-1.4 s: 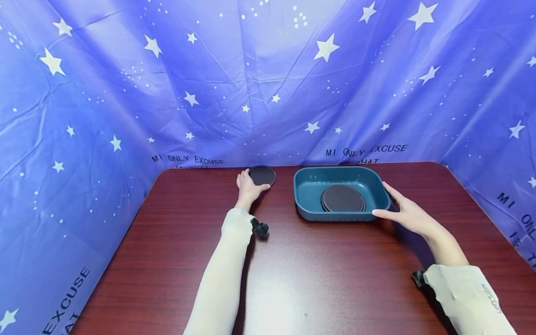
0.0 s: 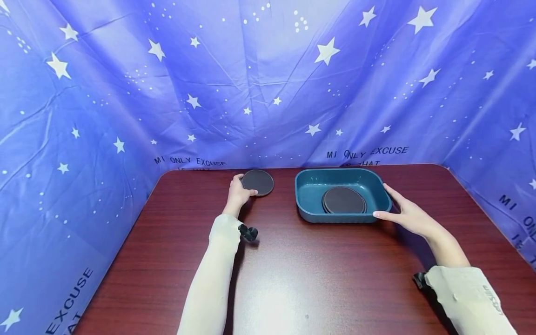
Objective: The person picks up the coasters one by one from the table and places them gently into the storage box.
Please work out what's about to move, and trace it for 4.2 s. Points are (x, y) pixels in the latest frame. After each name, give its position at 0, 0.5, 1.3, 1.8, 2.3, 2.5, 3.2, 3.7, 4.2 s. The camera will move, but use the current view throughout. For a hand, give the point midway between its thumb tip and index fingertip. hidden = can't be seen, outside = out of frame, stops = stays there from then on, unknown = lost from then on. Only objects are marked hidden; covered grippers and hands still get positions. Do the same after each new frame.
round dark brown coaster: (257, 182) (260, 186) (264, 181) (271, 175) (289, 175) (296, 176) (322, 187) (338, 194) (344, 198)
left hand: (252, 184) (252, 185) (254, 181) (261, 176) (280, 175) (287, 175) (312, 182) (329, 186) (336, 189)

